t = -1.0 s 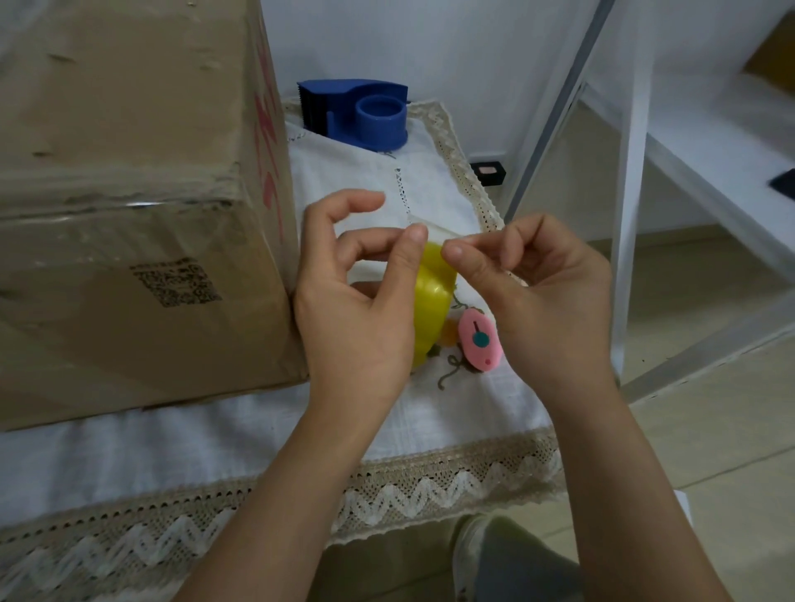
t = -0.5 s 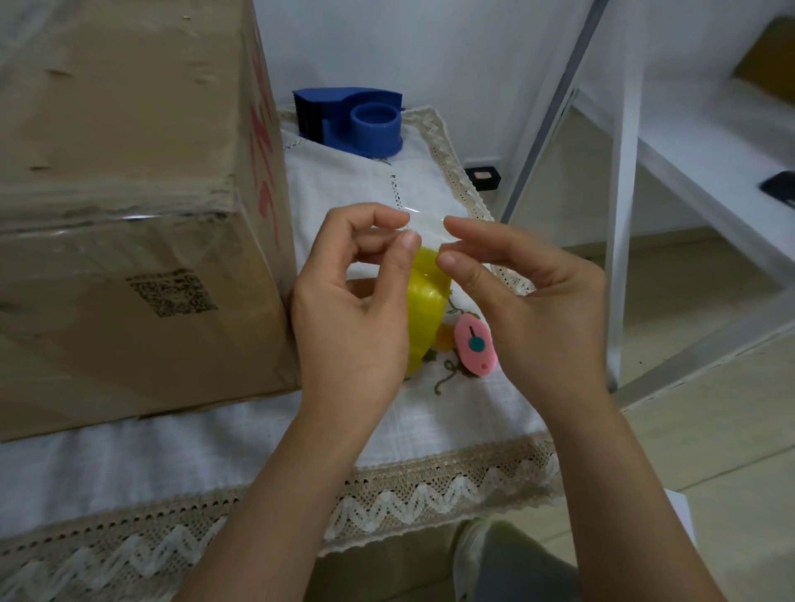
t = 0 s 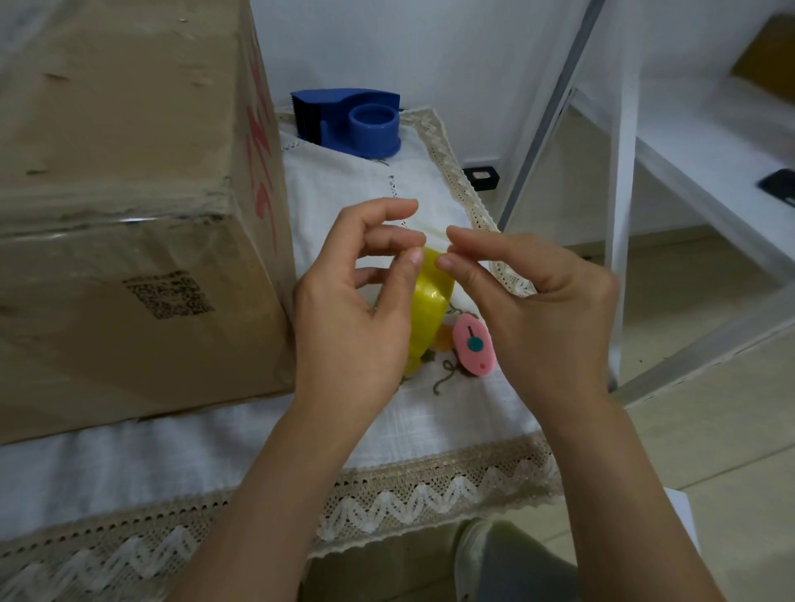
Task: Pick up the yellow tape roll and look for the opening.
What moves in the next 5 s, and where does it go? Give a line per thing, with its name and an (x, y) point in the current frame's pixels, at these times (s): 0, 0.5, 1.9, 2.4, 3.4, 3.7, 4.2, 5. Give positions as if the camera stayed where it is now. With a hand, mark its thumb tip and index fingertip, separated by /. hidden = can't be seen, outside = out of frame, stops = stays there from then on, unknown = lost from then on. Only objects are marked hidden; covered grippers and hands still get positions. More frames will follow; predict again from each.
yellow tape roll: (422, 304) (423, 302) (422, 272) (431, 265) (408, 239) (381, 246) (363, 250) (359, 245)
pink oval box cutter: (473, 344) (473, 344) (473, 344) (473, 344) (473, 344) (473, 344) (473, 342) (457, 218)
left hand: (415, 246)/(417, 204) (420, 248)/(423, 203) (454, 268)/(437, 252) (463, 281)/(450, 259) (436, 277)/(426, 246) (402, 281)/(396, 251) (382, 290)/(381, 262) (406, 313)/(414, 259)
right hand: (450, 253)/(461, 226) (451, 250)/(458, 241) (468, 239)/(461, 233) (470, 237)/(479, 224) (456, 263)/(458, 243) (462, 278)/(469, 259) (438, 358)/(465, 308) (441, 229)/(459, 189)

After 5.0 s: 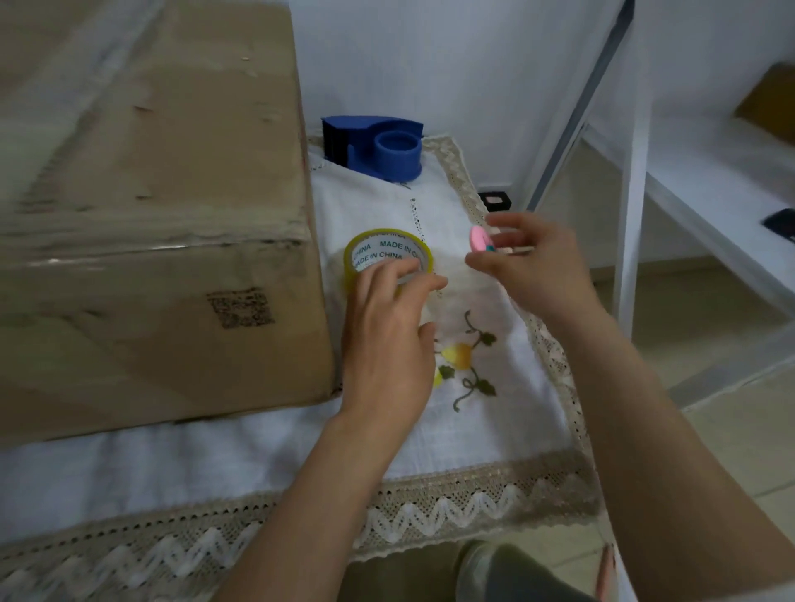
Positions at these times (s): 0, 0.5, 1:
pink oval box cutter: (482, 243) (434, 226) (437, 227)
right hand: (464, 253)/(482, 216) (422, 229)/(445, 197) (431, 223)/(459, 200)

